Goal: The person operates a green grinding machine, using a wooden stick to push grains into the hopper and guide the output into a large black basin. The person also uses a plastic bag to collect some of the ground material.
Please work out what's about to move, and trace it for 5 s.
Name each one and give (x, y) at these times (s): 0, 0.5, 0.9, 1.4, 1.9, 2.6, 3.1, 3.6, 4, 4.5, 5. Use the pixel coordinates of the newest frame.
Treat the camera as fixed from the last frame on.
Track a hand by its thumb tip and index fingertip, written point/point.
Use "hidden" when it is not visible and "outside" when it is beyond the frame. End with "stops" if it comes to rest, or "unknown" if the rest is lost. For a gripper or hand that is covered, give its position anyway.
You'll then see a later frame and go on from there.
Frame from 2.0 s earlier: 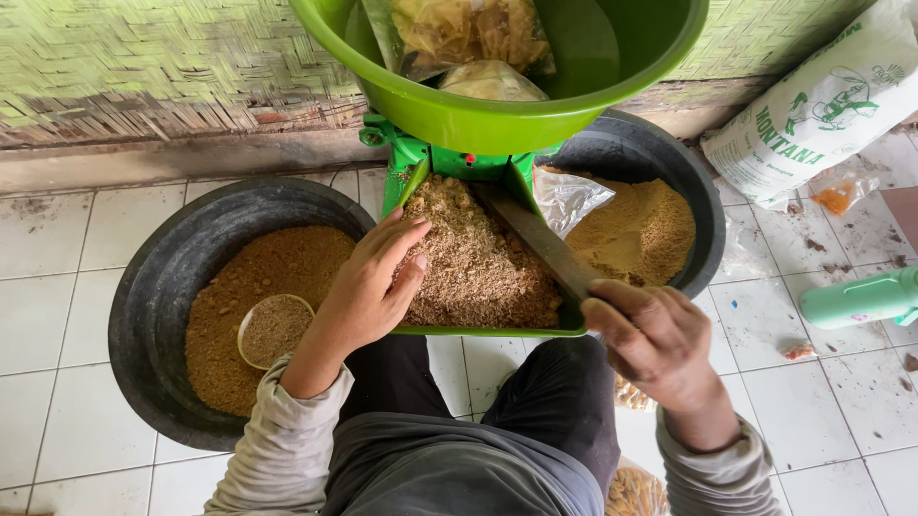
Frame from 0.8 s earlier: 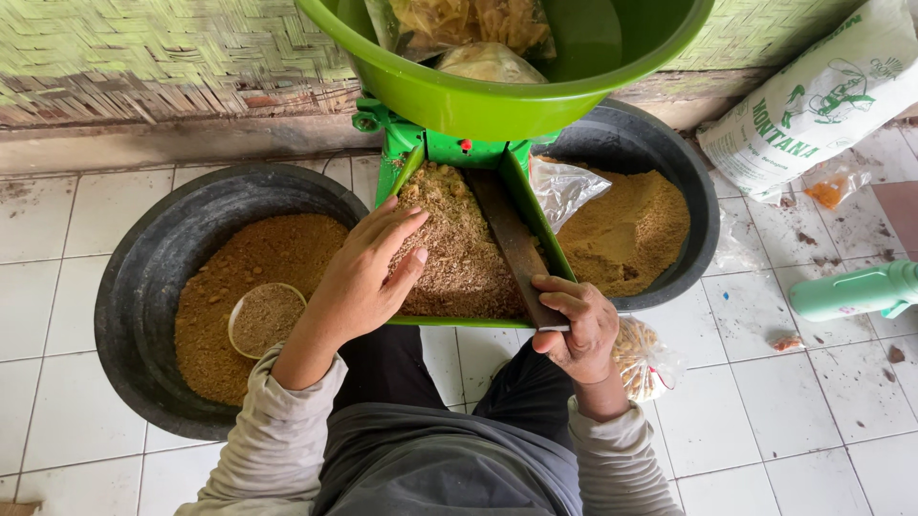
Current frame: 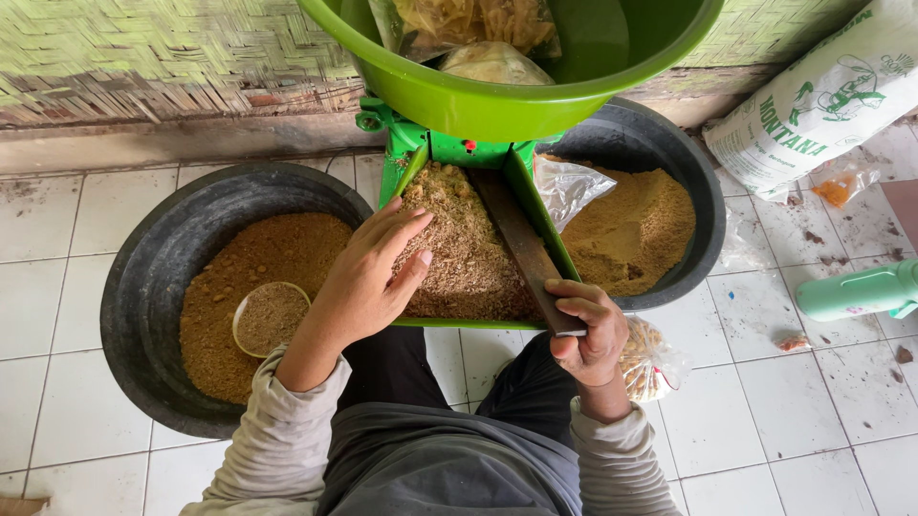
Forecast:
flat dark wooden stick: (526, 252) (518, 256) (513, 267) (568, 273) (562, 262) stops
left hand: (430, 256)/(426, 214) (431, 254)/(426, 215) (434, 255)/(427, 220) (465, 265)/(451, 223) (466, 263)/(445, 219) (433, 253)/(428, 215) (446, 239)/(444, 205) (460, 234)/(453, 211) (479, 235)/(470, 202) (487, 246)/(465, 204) (485, 237)/(468, 201)
right hand: (546, 342)/(567, 300) (558, 350)/(575, 313) (616, 369)/(623, 322) (698, 304)/(679, 292) (571, 327)/(572, 304) (566, 323)/(581, 327) (576, 394)/(607, 369) (590, 404)/(602, 386) (590, 400)/(603, 382) (596, 398)/(607, 381) (599, 401)/(608, 385)

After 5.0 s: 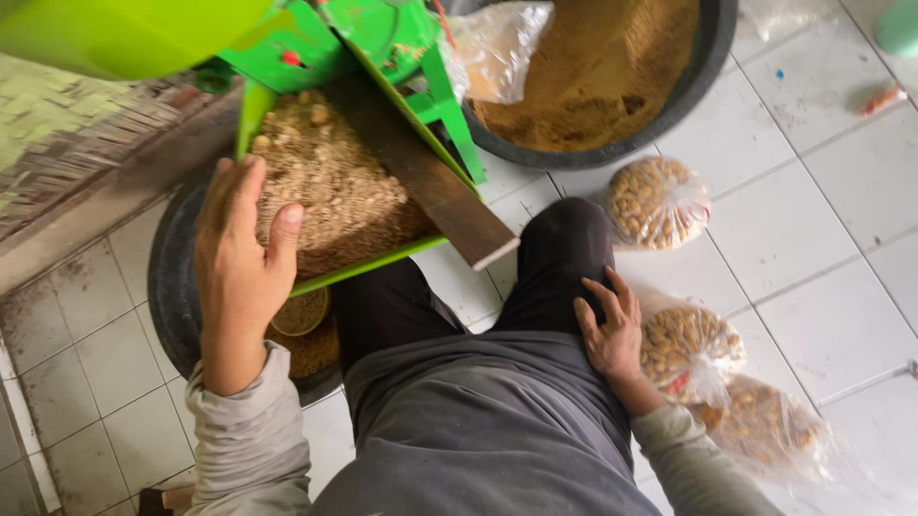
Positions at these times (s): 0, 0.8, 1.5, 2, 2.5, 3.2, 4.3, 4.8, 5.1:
left hand: (287, 203)/(252, 170) (251, 79)/(268, 81) (256, 71)/(274, 80) (192, 74)/(228, 86) (245, 72)/(240, 95) (233, 68)/(242, 89) (146, 197)/(138, 180) (228, 226)/(178, 180) (235, 223)/(197, 173)
right hand: (581, 301)/(589, 279) (565, 309)/(576, 292) (562, 308)/(575, 289) (573, 308)/(585, 292) (568, 310)/(580, 291) (570, 311)/(583, 293) (523, 236)/(548, 207) (455, 272)/(471, 254) (443, 315)/(499, 229)

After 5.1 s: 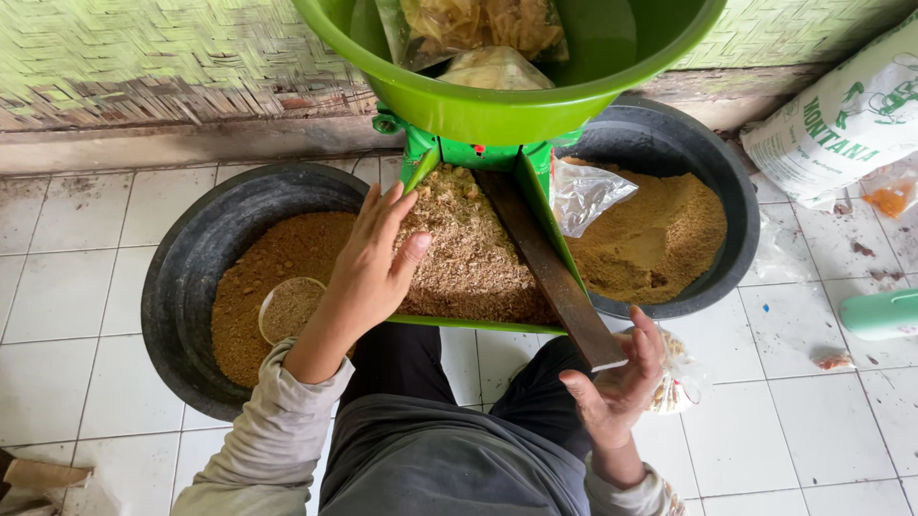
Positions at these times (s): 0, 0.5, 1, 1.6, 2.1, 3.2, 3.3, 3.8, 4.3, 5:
flat dark wooden stick: (551, 269) (585, 304) (540, 256) (503, 250) (487, 245) (532, 275) (541, 276) (527, 234) (569, 269) (525, 237)
left hand: (427, 240)/(411, 191) (428, 239)/(414, 198) (428, 245)/(416, 205) (432, 250)/(420, 213) (426, 231)/(432, 198) (485, 175)/(431, 207) (486, 172)/(441, 207) (485, 168)/(466, 176) (450, 132)/(455, 134) (423, 160)/(418, 163)
right hand: (565, 380)/(641, 331) (605, 375)/(647, 375) (551, 314)/(593, 311) (523, 305)/(561, 304) (519, 294)/(557, 291) (572, 338)/(623, 338) (605, 347)/(652, 349) (556, 270)/(592, 274) (638, 346)/(677, 340) (552, 290)/(578, 293)

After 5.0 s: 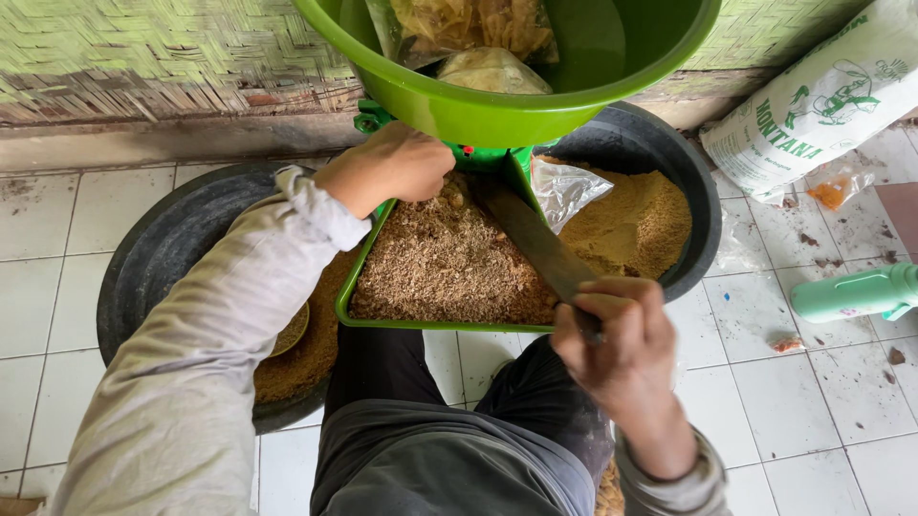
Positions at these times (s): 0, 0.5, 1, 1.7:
flat dark wooden stick: (539, 249) (558, 263) (579, 278) (650, 281)
left hand: (419, 169)/(414, 172) (436, 193)/(436, 168) (421, 248)/(403, 199) (426, 248)/(411, 204)
right hand: (564, 300)/(593, 304) (592, 325)/(632, 327) (649, 337)/(676, 340) (683, 326)/(682, 328)

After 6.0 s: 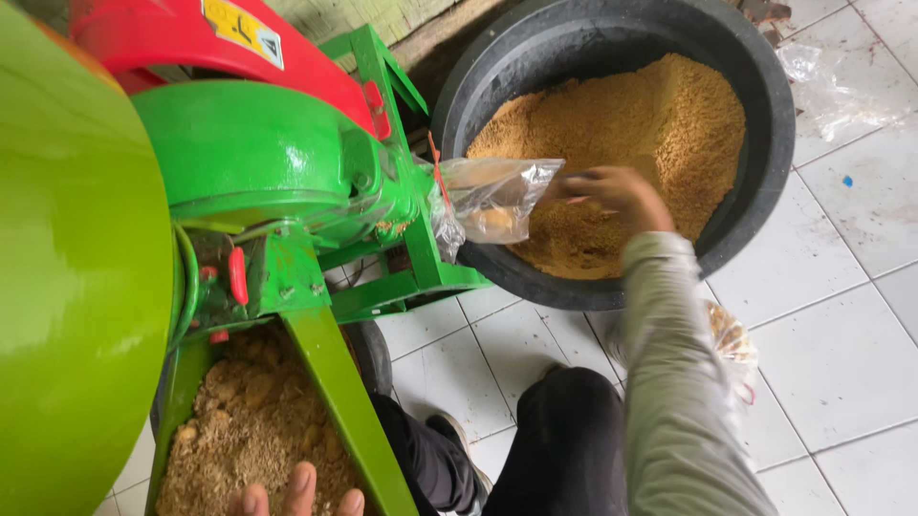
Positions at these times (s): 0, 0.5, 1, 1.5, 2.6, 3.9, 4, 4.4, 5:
flat dark wooden stick: (552, 189) (506, 191) (545, 184) (568, 208) (556, 226) (577, 235) (576, 229) (511, 193) (585, 186)
right hand: (572, 182)/(569, 190) (532, 190)/(534, 194) (580, 180)/(576, 185) (628, 209)/(629, 215) (582, 261)/(585, 254) (645, 246)/(638, 238) (639, 234)/(632, 228) (551, 188)/(543, 183) (645, 189)/(648, 178)

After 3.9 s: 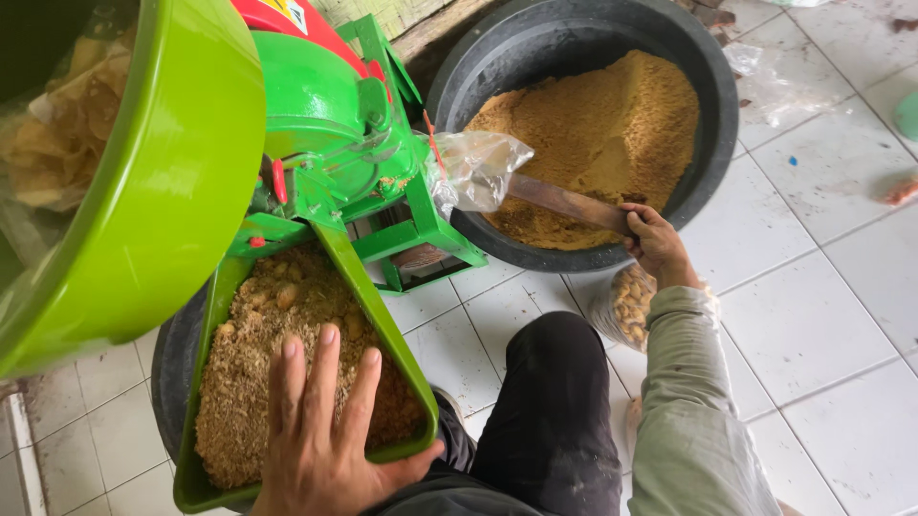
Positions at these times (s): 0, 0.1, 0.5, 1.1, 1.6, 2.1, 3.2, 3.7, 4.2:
flat dark wooden stick: (568, 205) (567, 199) (506, 168) (574, 157) (625, 188) (604, 203) (508, 207) (537, 324) (545, 348)
left hand: (435, 443)/(369, 350) (436, 442)/(370, 348) (417, 435)/(379, 356) (430, 431)/(378, 354) (444, 430)/(380, 338) (398, 462)/(345, 385) (260, 380)/(210, 321) unknown
right hand: (631, 210)/(624, 205) (625, 201)/(618, 196) (543, 162)/(535, 159) (628, 156)/(630, 148) (667, 226)/(679, 218) (657, 248)/(667, 238) (583, 348)/(567, 323) (570, 378)/(565, 374) (570, 414)/(569, 392)

